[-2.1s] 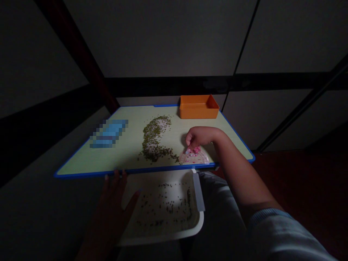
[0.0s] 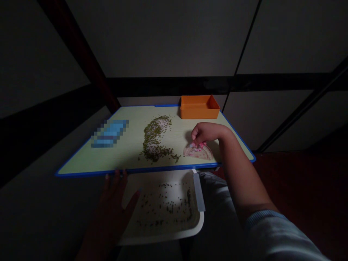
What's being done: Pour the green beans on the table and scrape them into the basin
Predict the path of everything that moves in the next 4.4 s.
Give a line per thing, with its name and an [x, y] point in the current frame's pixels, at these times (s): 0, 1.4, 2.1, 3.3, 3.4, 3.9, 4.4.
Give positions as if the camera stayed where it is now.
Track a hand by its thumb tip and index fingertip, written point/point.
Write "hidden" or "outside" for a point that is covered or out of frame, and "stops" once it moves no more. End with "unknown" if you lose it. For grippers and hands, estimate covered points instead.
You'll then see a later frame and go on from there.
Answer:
pink translucent protractor: [197, 152] [190, 152] [191, 157] [190, 158] [189, 158] [190, 157] [189, 150]
right hand: [193, 148]/[198, 147] [188, 146]/[189, 148] [186, 154]/[190, 153] [184, 153]/[189, 154] [183, 154]/[188, 155] [183, 154]/[189, 154] [185, 144]/[190, 146]

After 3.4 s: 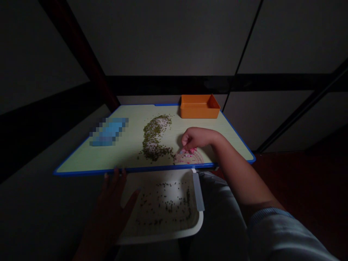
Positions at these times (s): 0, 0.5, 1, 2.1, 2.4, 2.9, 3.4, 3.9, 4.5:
pink translucent protractor: [189, 157] [190, 156] [189, 149] [188, 142] [183, 143] [191, 147] [194, 147] [194, 150] [192, 154]
right hand: [183, 153]/[188, 153] [183, 153]/[189, 153] [185, 143]/[190, 145] [185, 135]/[188, 136] [179, 137]/[183, 139] [186, 141]/[187, 144] [190, 142]/[191, 144] [190, 145]/[191, 147] [186, 149]/[189, 150]

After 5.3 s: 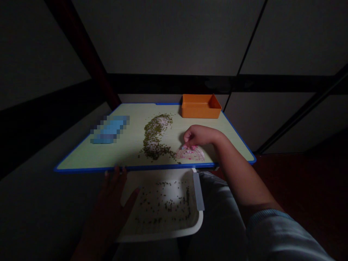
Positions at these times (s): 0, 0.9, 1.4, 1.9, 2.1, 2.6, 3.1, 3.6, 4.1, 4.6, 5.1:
pink translucent protractor: [191, 153] [188, 156] [191, 153] [192, 143] [191, 148] [184, 146] [189, 150] [195, 152] [193, 157] [193, 152] [195, 148]
right hand: [185, 149]/[190, 149] [181, 152]/[187, 153] [186, 147]/[191, 148] [191, 135]/[193, 137] [187, 142]/[192, 144] [181, 139]/[185, 141] [183, 145]/[186, 147] [189, 148]/[193, 148] [187, 154]/[191, 153] [188, 147]/[193, 148] [192, 141]/[195, 144]

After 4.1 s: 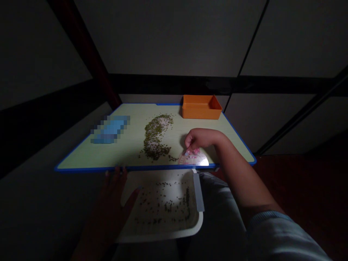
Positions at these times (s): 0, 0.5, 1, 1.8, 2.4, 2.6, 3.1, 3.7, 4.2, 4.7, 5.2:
pink translucent protractor: [194, 157] [193, 153] [196, 148] [184, 149] [192, 147] [191, 146] [189, 152] [193, 156] [193, 155] [189, 156] [190, 158]
right hand: [188, 154]/[191, 153] [189, 148]/[193, 148] [193, 142]/[196, 144] [180, 143]/[185, 145] [189, 141]/[193, 143] [189, 139]/[191, 141] [183, 148]/[188, 149] [186, 151]/[191, 151] [186, 151]/[191, 151] [183, 151]/[189, 151] [183, 153]/[188, 154]

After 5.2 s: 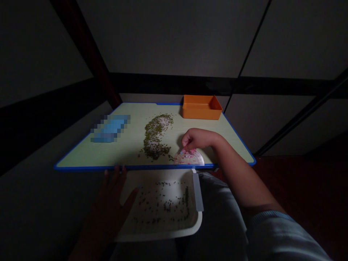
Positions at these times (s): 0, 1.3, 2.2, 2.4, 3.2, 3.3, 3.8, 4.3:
pink translucent protractor: [190, 157] [183, 151] [193, 155] [191, 156] [187, 156] [185, 157] [183, 152] [192, 152]
right hand: [183, 153]/[188, 153] [178, 147]/[184, 148] [186, 152]/[190, 151] [185, 152]/[189, 152] [180, 153]/[186, 152] [179, 153]/[184, 153] [178, 147]/[183, 148] [188, 147]/[191, 148]

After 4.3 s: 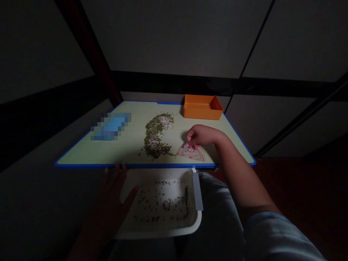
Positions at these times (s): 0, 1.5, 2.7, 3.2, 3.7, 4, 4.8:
pink translucent protractor: [192, 152] [191, 147] [190, 154] [191, 157] [187, 158] [187, 155] [182, 146]
right hand: [188, 147]/[192, 148] [190, 140]/[191, 143] [185, 149]/[190, 150] [185, 153]/[190, 153] [181, 153]/[188, 152] [182, 150]/[188, 151] [177, 139]/[182, 140]

